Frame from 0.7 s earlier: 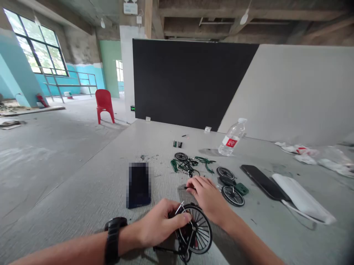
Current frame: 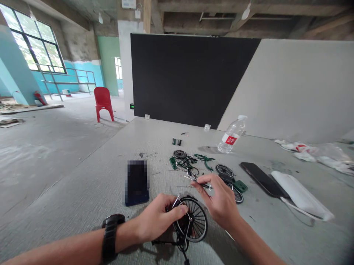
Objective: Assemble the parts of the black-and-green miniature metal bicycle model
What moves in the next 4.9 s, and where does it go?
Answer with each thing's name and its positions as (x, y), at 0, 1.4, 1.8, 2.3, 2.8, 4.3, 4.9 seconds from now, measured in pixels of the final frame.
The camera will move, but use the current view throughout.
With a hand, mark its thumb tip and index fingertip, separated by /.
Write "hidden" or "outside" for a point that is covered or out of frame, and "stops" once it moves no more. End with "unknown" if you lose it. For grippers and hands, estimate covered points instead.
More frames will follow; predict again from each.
black miniature bicycle frame with wheel: (184, 225) (178, 212) (177, 211) (180, 207) (188, 208) (178, 189) (181, 196)
small black-handled screwdriver: (204, 185) (198, 194) (203, 192) hidden hidden (202, 201) (200, 206)
left hand: (191, 206)/(189, 224) (184, 198)/(180, 213) (185, 197)/(179, 212) (184, 197)/(184, 208) (194, 221)/(197, 199) (177, 187)/(180, 177) (186, 204)/(183, 183)
right hand: (195, 183)/(197, 184) (185, 193)/(187, 197) (191, 193)/(187, 187) (190, 200)/(185, 197) (197, 193)/(193, 193) (192, 202)/(192, 201) (188, 201)/(193, 205)

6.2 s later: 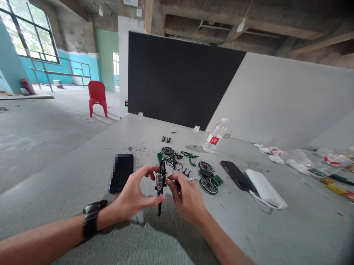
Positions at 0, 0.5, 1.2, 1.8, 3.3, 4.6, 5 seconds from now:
black miniature bicycle frame with wheel: (161, 185) (166, 188) (162, 176) (162, 179) (162, 186) (158, 192) (156, 187)
small black-handled screwdriver: (177, 185) (179, 182) (183, 178) hidden hidden hidden hidden
left hand: (163, 195)/(158, 169) (164, 203)/(162, 175) (160, 193)/(157, 162) (164, 182)/(166, 179) (165, 206)/(165, 170) (158, 179)/(163, 178) (157, 173)/(159, 174)

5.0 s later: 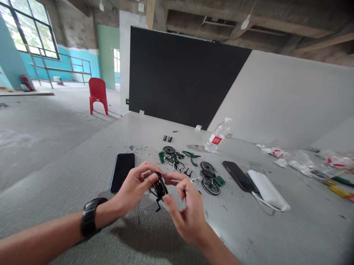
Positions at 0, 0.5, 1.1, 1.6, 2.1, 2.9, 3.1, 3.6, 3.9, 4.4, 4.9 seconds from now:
black miniature bicycle frame with wheel: (159, 188) (162, 184) (162, 185) (166, 192) (163, 194) (163, 194) (163, 193) (162, 201) (162, 201) (164, 205) (164, 206)
small black-handled screwdriver: hidden (190, 180) (183, 176) (191, 176) (188, 181) (185, 182) (186, 180) (185, 178) (241, 167) (264, 179) (261, 181)
left hand: (160, 174)/(162, 175) (160, 168)/(164, 164) (161, 170)/(163, 165) (164, 178)/(166, 170) (164, 179)/(165, 175) (164, 179)/(164, 176) (164, 177)/(164, 175) (164, 177)/(161, 181) (166, 178)/(161, 183) (166, 180)/(162, 185) (167, 181)/(162, 186)
right hand: (167, 193)/(179, 201) (174, 176)/(187, 187) (165, 187)/(181, 186) (177, 174)/(189, 185) (171, 180)/(184, 189) (169, 182)/(182, 191) (169, 179)/(181, 186) (170, 178)/(178, 181) (234, 164)/(231, 170) (255, 174)/(255, 182) (253, 175)/(252, 182)

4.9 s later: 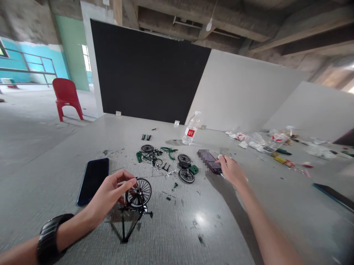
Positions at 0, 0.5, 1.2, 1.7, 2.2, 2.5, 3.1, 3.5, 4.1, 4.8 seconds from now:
black miniature bicycle frame with wheel: (136, 204) (136, 203) (138, 188) (143, 181) (142, 170) (143, 169) (144, 172) (142, 170) (146, 175) (148, 177)
small black-handled screwdriver: (226, 161) (220, 159) (165, 177) (169, 173) (173, 173) (172, 181) hidden hidden hidden (176, 181)
left hand: (138, 178)/(135, 184) (138, 178)/(135, 184) (131, 168)/(130, 174) (137, 175)/(141, 181) (139, 175)/(139, 186) (138, 175)/(137, 185) (139, 179)/(138, 187) (137, 176)/(137, 185) (142, 184)/(139, 192) (143, 194)/(143, 201)
right hand: (220, 158)/(219, 164) (213, 157)/(217, 161) (152, 182)/(164, 185) (157, 175)/(168, 180) (157, 177)/(170, 181) (158, 178)/(171, 188) (156, 186)/(167, 199) (157, 185)/(166, 197) (155, 190)/(160, 202) (159, 178)/(173, 188)

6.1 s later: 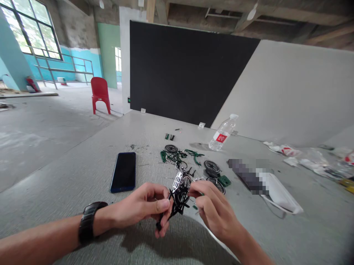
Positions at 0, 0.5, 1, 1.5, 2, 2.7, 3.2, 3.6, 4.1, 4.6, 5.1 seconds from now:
black miniature bicycle frame with wheel: (179, 196) (177, 191) (178, 193) (177, 190) (180, 195) (181, 194) (183, 199) (183, 190) (180, 193) stops
small black-handled screwdriver: hidden (215, 190) (212, 187) (210, 185) (203, 185) (202, 187) (204, 186) (212, 188) (215, 190) (217, 192) (221, 195)
left hand: (171, 200)/(165, 211) (179, 213)/(169, 220) (180, 212)/(169, 220) (177, 207)/(166, 217) (181, 220)/(171, 230) (177, 221)/(174, 228) (174, 224)/(173, 232) (171, 211)/(172, 218) (177, 215)/(177, 229) (172, 216)/(173, 222) (176, 215)/(176, 228)
right hand: (201, 198)/(200, 213) (190, 185)/(209, 203) (191, 193)/(200, 207) (188, 185)/(204, 196) (190, 186)/(200, 192) (192, 187)/(199, 195) (189, 194)/(195, 195) (195, 186)/(208, 195) (198, 193)/(209, 215) (195, 188)/(208, 204) (195, 188)/(212, 203)

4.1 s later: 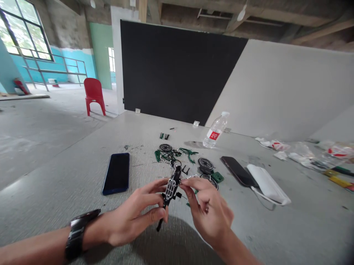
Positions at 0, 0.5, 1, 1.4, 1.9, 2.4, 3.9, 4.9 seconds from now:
small black-handled screwdriver: (204, 185) (207, 187) (210, 190) (201, 186) (204, 189) hidden hidden hidden
left hand: (168, 212)/(167, 226) (163, 214)/(165, 220) (166, 212)/(167, 225) (165, 210)/(166, 221) (165, 215)/(168, 225) (166, 215)/(166, 234) (168, 201)/(166, 219) (164, 213)/(164, 223)
right hand: (188, 189)/(198, 210) (186, 185)/(198, 199) (186, 185)/(202, 198) (182, 181)/(183, 183) (181, 183)/(181, 186) (190, 192)/(182, 187) (179, 184)/(179, 184) (183, 189)/(177, 185)

